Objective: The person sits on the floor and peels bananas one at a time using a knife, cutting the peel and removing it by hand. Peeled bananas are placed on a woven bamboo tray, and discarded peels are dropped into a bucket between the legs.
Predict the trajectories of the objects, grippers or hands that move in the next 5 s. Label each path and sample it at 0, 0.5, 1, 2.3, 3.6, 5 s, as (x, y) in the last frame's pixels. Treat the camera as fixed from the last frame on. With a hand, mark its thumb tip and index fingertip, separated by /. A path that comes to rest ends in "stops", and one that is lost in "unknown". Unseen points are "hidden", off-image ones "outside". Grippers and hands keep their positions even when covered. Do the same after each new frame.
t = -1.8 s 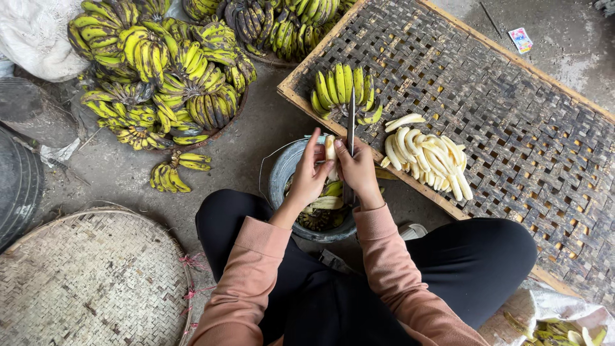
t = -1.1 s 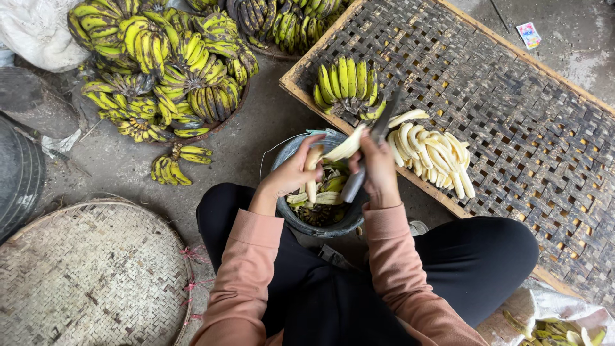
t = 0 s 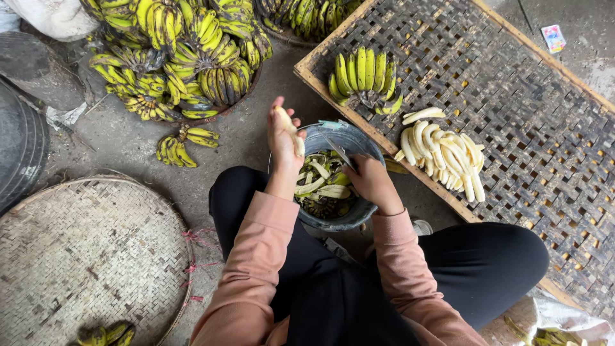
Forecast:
kitchen knife: (344, 159) (324, 163) (317, 162) hidden (443, 118) (367, 144)
partly peeled banana: (291, 130) (309, 133) (308, 133) (364, 151) (438, 111) (438, 111)
small banana with brownish flesh: hidden hidden hidden hidden (372, 72) (340, 148)
left hand: (275, 112)/(279, 101) (286, 113)/(299, 107) (284, 113)/(298, 107) (351, 127)/(371, 122) (374, 72)/(372, 61) (340, 160)/(342, 135)
right hand: (342, 170)/(349, 160) (333, 177)/(335, 147) (328, 177)/(324, 152) (369, 160)/(376, 132) (443, 137)/(460, 110) (380, 135)/(356, 139)

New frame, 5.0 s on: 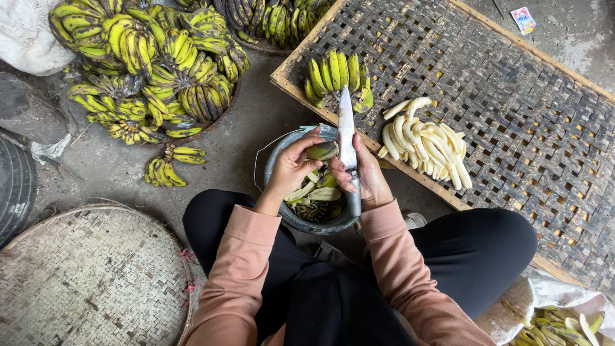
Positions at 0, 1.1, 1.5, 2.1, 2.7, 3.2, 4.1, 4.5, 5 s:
kitchen knife: (348, 144) (303, 164) (303, 169) (355, 134) (338, 114) (356, 136) (316, 120) (389, 73) (321, 145)
small banana with brownish flesh: (322, 151) (304, 135) (307, 136) (281, 127) (311, 140) (263, 123) (295, 139) (294, 138) (279, 134)
left hand: (323, 163)/(322, 139) (293, 132)/(305, 134) (295, 134)/(308, 137) (274, 127)/(285, 116) (305, 136)/(310, 125) (254, 123)/(259, 113) (319, 145)/(308, 131) (301, 153)/(296, 133) (264, 116)/(273, 109)
right hand: (359, 134)/(336, 141) (315, 176)/(305, 147) (318, 181)/(304, 156) (361, 123)/(348, 119) (320, 121)/(322, 119) (342, 132)/(336, 129) (338, 137)/(334, 125) (387, 88)/(394, 92) (330, 159)/(329, 139)

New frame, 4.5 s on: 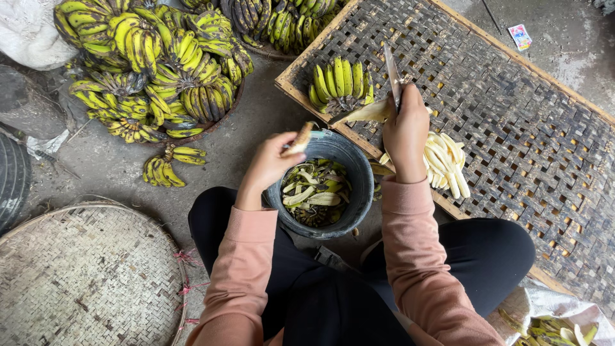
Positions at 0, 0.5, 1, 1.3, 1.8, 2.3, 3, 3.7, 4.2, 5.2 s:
kitchen knife: (394, 82) (324, 149) (304, 161) (306, 161) (311, 136) (463, 120) (461, 126) (386, 120) (340, 142) (334, 126)
small banana with brownish flesh: (299, 141) (283, 137) (297, 147) (303, 153) (319, 159) (400, 124) (436, 117) stops
small green banana: hidden hidden hidden hidden hidden (364, 105) (367, 89) (351, 122) (314, 135) (305, 134)
left hand: (304, 157)/(299, 137) (268, 119)/(277, 113) (283, 130)/(295, 128) (290, 134)/(301, 136) (301, 138)/(322, 131) (411, 126)/(402, 120) (364, 100)/(372, 81) (345, 131)/(350, 111) (324, 154)/(333, 140) (289, 130)/(299, 124)
right hand: (392, 96)/(399, 100) (333, 164)/(331, 144) (316, 177)/(311, 152) (316, 176)/(311, 151) (325, 168)/(324, 143) (463, 142)/(487, 112) (462, 143)/(483, 119) (392, 134)/(385, 109) (352, 157)/(347, 141) (323, 155)/(324, 121)

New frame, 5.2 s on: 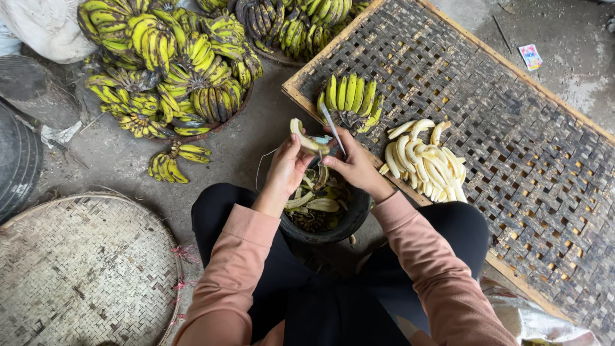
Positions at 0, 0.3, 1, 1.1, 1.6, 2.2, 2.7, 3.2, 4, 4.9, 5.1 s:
kitchen knife: (335, 134) (312, 163) (312, 162) (315, 154) (385, 121) (358, 126) (357, 135) (363, 121) (299, 160) (307, 135) (330, 131)
small green banana: (307, 139) (314, 141) (316, 134) (317, 131) (293, 122) (336, 154) (328, 141) (330, 129) (283, 137) (323, 157) (341, 155)
left hand: (292, 134)/(302, 129) (301, 131)/(316, 138) (305, 127)/(319, 132) (304, 126)/(318, 129) (286, 125)/(295, 115) (323, 140)/(328, 136) (303, 130)/(314, 129) (326, 142)/(326, 122) (256, 125)/(268, 115) (302, 136)/(316, 132) (332, 130)/(347, 125)
right hand: (322, 161)/(325, 128) (324, 175)/(314, 145) (329, 172)/(316, 154) (329, 165)/(316, 151) (394, 109)/(380, 118) (341, 139)/(341, 139) (337, 144)/(333, 141) (347, 139)/(346, 127) (314, 174)/(304, 150) (330, 165)/(326, 138) (352, 163)/(355, 130)

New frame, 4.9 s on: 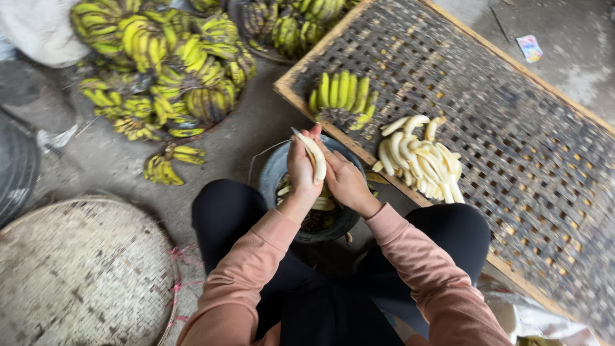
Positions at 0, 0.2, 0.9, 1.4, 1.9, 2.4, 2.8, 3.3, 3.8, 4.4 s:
kitchen knife: (298, 134) (321, 129) (478, 137) (425, 116) (331, 146) (319, 160) (325, 148) (343, 132) (320, 134) (343, 146)
small green banana: (315, 156) (334, 153) (431, 127) stops
small green banana: (371, 102) (371, 102) (366, 104) (357, 80) (288, 142) (280, 138) (266, 134) (286, 133) (304, 150) (278, 141)
left hand: (294, 135)/(308, 131) (324, 128)/(340, 123) (367, 107)/(366, 92) (367, 90)/(360, 85) (308, 155)/(315, 143) (278, 144)/(273, 124) (275, 138)/(271, 122) (285, 140)/(287, 127) (309, 147)/(300, 135) (259, 136)/(271, 133)
right hand: (322, 164)/(317, 137) (344, 161)/(347, 128) (471, 161)/(510, 129) (423, 134)/(444, 102) (339, 166)/(340, 142) (327, 152)/(315, 162) (317, 154)/(322, 142) (325, 136)/(324, 140) (303, 142)/(307, 132) (334, 137)/(333, 139)

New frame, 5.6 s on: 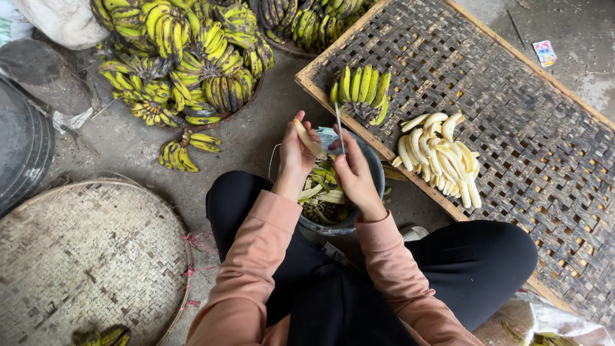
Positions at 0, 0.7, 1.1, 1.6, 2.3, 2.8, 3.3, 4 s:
kitchen knife: (340, 133) (300, 163) hidden hidden (494, 133) (480, 134) (473, 135) (379, 135)
small green banana: (307, 137) (293, 141) (310, 153) (337, 154) (429, 123) stops
small green banana: (382, 88) (382, 88) (382, 88) (382, 88) (382, 88) (383, 88) (368, 89) (343, 119)
hand of green bananas: (360, 93) (360, 93) (360, 93) (360, 93) (360, 93) (360, 93) (344, 92) (364, 91)
left hand: (288, 119)/(301, 111) (270, 118)/(288, 117) (290, 125)/(307, 130) (336, 125)/(349, 124) (416, 92)/(411, 76) (374, 92)/(369, 76) (359, 110)/(352, 94) (356, 133)/(361, 114)
right hand: (336, 157)/(336, 131) (313, 179)/(309, 153) (319, 169)/(316, 146) (348, 161)/(355, 131) (491, 150)/(525, 127) (477, 149)/(507, 124) (471, 152)/(501, 126) (388, 155)/(395, 125)

